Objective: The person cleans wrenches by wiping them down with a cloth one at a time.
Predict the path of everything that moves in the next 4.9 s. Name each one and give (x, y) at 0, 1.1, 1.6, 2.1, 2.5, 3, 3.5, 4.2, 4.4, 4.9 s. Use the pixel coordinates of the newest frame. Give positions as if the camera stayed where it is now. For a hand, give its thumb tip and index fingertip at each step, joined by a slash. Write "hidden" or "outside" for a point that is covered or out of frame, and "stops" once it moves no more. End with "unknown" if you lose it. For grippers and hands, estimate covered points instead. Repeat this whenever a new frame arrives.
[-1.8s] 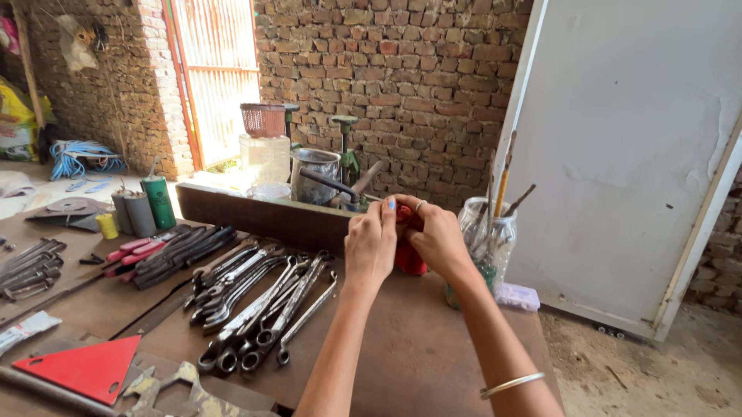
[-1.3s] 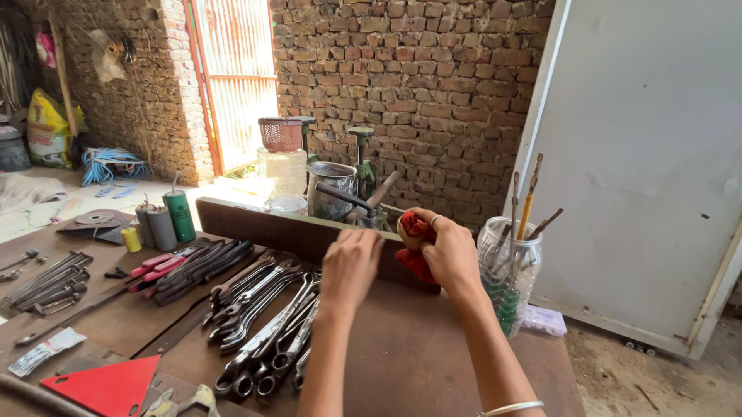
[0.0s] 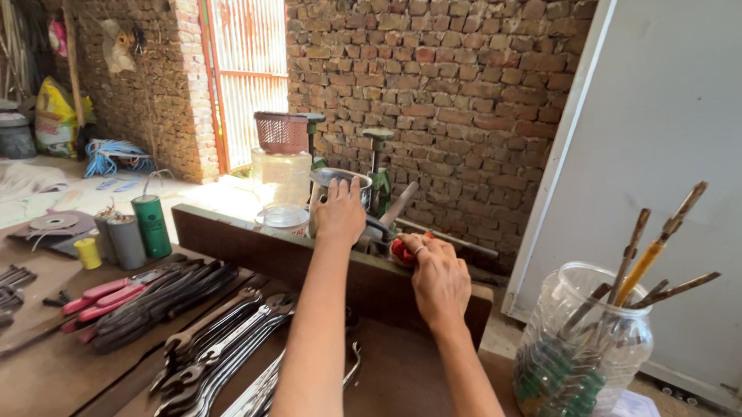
red and orange cloth: (406, 249) (403, 242) (401, 243) (402, 240) (412, 252) (470, 296) (558, 379) outside outside outside
metal pot: (345, 199) (339, 199) (346, 199) (388, 150) (407, 178) (455, 243) outside outside outside outside
left hand: (356, 205)/(352, 178) (336, 184)/(335, 180) (340, 185)/(345, 185) (375, 164)/(380, 160) (379, 204)/(387, 200) (402, 228)/(414, 219) (439, 304)/(451, 292) (468, 344)/(480, 339) (487, 343)/(491, 326) (485, 358)/(431, 306)
right hand: (424, 255)/(403, 235) (421, 246)/(404, 226) (420, 247)/(403, 227) (419, 245)/(406, 225) (428, 258)/(415, 238) (498, 283)/(483, 256) (573, 338)/(532, 316) outside/(562, 362) (638, 415)/(584, 360) outside/(663, 378)

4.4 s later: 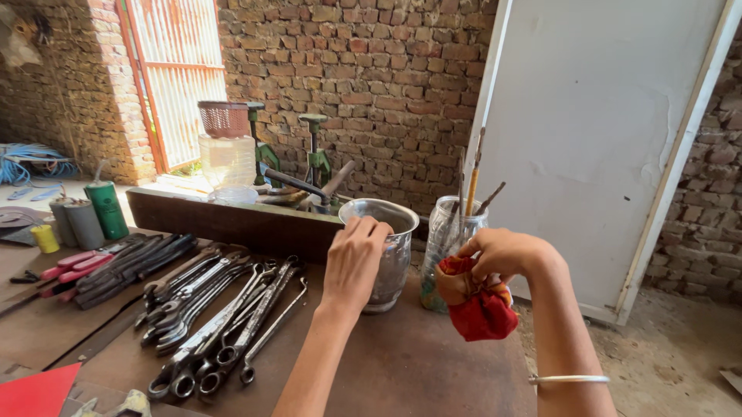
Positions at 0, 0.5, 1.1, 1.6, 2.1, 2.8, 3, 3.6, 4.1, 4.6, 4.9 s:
red and orange cloth: (475, 301) (513, 300) (494, 302) (483, 300) (480, 296) (470, 292) (451, 282) (369, 256) (327, 271) (334, 267) (338, 270)
left hand: (385, 245)/(387, 234) (387, 258)/(350, 231) (392, 243)/(356, 235) (401, 242)/(361, 233) (408, 241)/(363, 229) (405, 243)/(362, 224) (395, 244)/(353, 211) (257, 274)/(253, 272) (240, 296)/(230, 293) (241, 310)/(228, 302) (247, 293)/(236, 289)
right hand: (477, 278)/(453, 256) (517, 276)/(492, 255) (496, 278)/(466, 257) (487, 275)/(460, 258) (483, 273)/(457, 252) (472, 269)/(447, 248) (455, 259)/(430, 237) (379, 221)/(366, 209) (332, 236)/(320, 228) (343, 241)/(332, 223) (346, 245)/(333, 224)

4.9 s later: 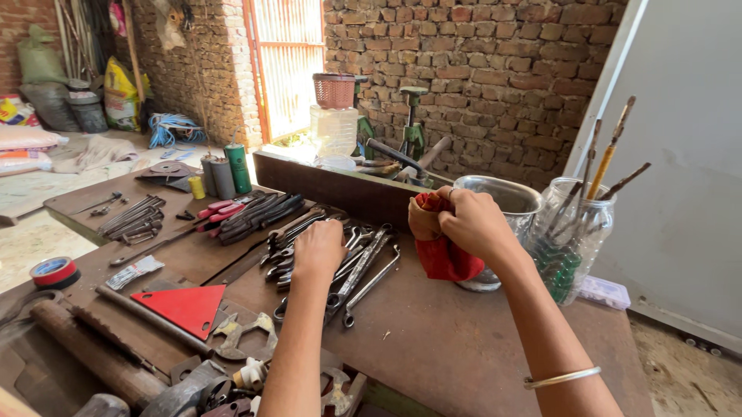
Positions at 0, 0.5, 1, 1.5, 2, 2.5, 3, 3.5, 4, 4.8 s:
red and orange cloth: (438, 239) (442, 229) (443, 234) (436, 235) (433, 237) (430, 237) (428, 238) (422, 236) (431, 242) (446, 241)
offset ring wrench: hidden hidden hidden hidden hidden hidden hidden hidden (330, 279) (355, 250)
bunch of long ring wrenches: (350, 275) (345, 277) (342, 279) (347, 283) (347, 286) (345, 286) (346, 286) (347, 288) (370, 279) (370, 279)
left hand: (346, 251)/(337, 247) (380, 273)/(338, 259) (374, 273)/(333, 255) (378, 274)/(340, 256) (386, 276)/(348, 260) (390, 275)/(347, 261) (386, 276)/(348, 261) (387, 277)/(349, 268) (363, 266)/(350, 262) (342, 254)/(343, 255)
right hand: (450, 215)/(437, 194) (456, 205)/(444, 187) (454, 205)/(442, 189) (447, 208)/(435, 192) (442, 208)/(430, 194) (439, 209)/(425, 194) (437, 209)/(424, 192) (431, 209)/(419, 189) (440, 214)/(427, 196) (453, 212)/(440, 189)

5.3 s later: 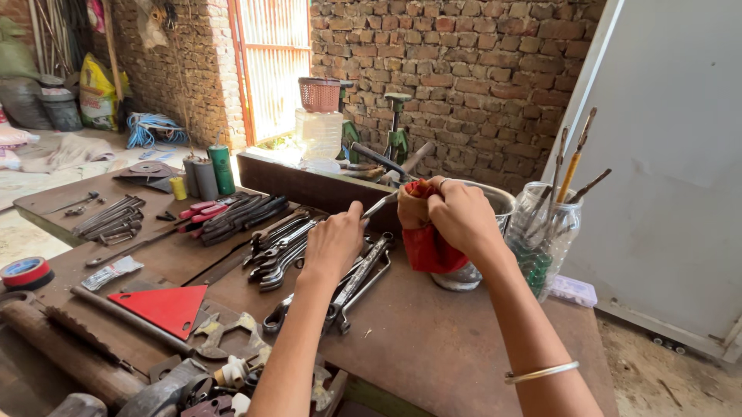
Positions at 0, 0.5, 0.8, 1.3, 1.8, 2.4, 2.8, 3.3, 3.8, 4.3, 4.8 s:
red and orange cloth: (424, 231) (426, 183) (422, 196) (436, 200) (467, 196) (471, 218) (449, 230) (480, 209) (472, 217) (497, 201) (470, 230)
offset ring wrench: (348, 226) (359, 188) (374, 181) (372, 180) (382, 186) (386, 189) (392, 188) (388, 183) (406, 189) (410, 188) (399, 186)
left hand: (363, 218)/(352, 223) (386, 180)/(381, 171) (395, 182)/(387, 172) (399, 170)/(392, 172) (400, 186)/(416, 163) (409, 184)/(421, 174) (436, 187)/(439, 184) (420, 175)/(433, 164) (434, 183)/(448, 168) (443, 159)/(444, 169) (443, 189)/(442, 182)
right hand: (439, 199)/(430, 188) (463, 150)/(454, 122) (415, 155)/(437, 138) (442, 151)/(443, 143) (458, 155)/(477, 118) (453, 172)/(454, 154) (483, 182)/(479, 168) (466, 163)/(465, 148) (480, 170)/(480, 158) (514, 148)/(500, 151) (477, 149)/(465, 190)

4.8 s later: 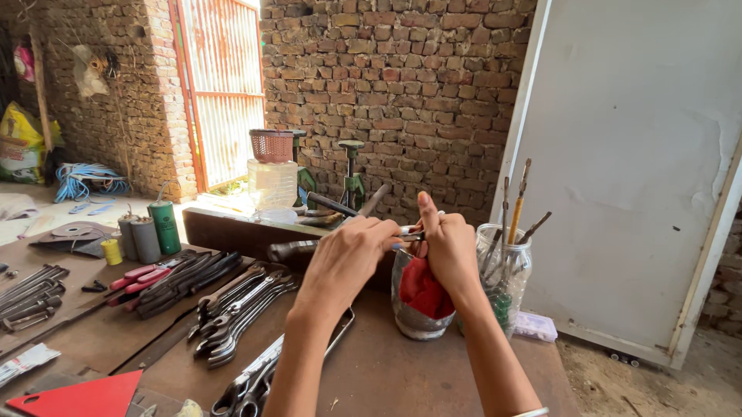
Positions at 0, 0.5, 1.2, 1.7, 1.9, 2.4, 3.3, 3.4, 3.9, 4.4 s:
red and orange cloth: (424, 281) (419, 261) (404, 253) (392, 241) (389, 254) (366, 257) (427, 227) (428, 222) (416, 232) (444, 201)
offset ring wrench: (345, 242) (368, 259) (365, 242) (377, 224) (380, 231) (355, 224) (364, 231) (366, 229) (394, 235) (387, 220)
left hand: (393, 244)/(391, 235) (395, 232)/(404, 243) (379, 215)/(381, 206) (374, 217)/(381, 196) (374, 217)/(383, 205) (361, 194)/(344, 225) (276, 190)/(294, 221) (280, 194)/(299, 223) (310, 202)/(331, 226) (296, 184)/(311, 219)
right hand: (424, 198)/(416, 238) (446, 191)/(428, 225) (444, 201)/(421, 209) (399, 195)/(390, 187) (393, 203)/(394, 185) (376, 249)/(360, 217) (373, 226)/(367, 205) (381, 231)/(373, 206) (344, 245)/(332, 217) (399, 223)/(385, 199)

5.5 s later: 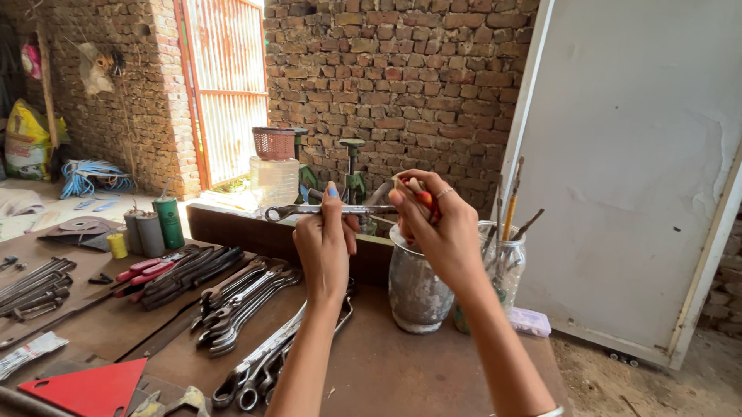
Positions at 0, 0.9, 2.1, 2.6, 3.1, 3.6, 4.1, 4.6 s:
red and orange cloth: (417, 203) (429, 266) (480, 273) (504, 343) (442, 220) (435, 198) (375, 228) (390, 241)
offset ring wrench: (344, 211) (371, 207) (383, 231) (379, 227) (353, 208) (326, 178) (297, 188) (324, 193)
left hand: (330, 189)/(354, 235) (398, 216)/(399, 219) (397, 221)/(403, 232) (394, 217)/(400, 229) (374, 202)/(376, 209) (327, 169)/(342, 166) (304, 177)/(315, 174) (331, 186)/(349, 189)
right hand: (394, 198)/(401, 181) (430, 217)/(434, 220) (483, 253)/(496, 224) (509, 313)/(529, 284) (444, 173)/(460, 179) (447, 155)/(450, 152) (366, 188)/(374, 181) (387, 184)/(393, 206)

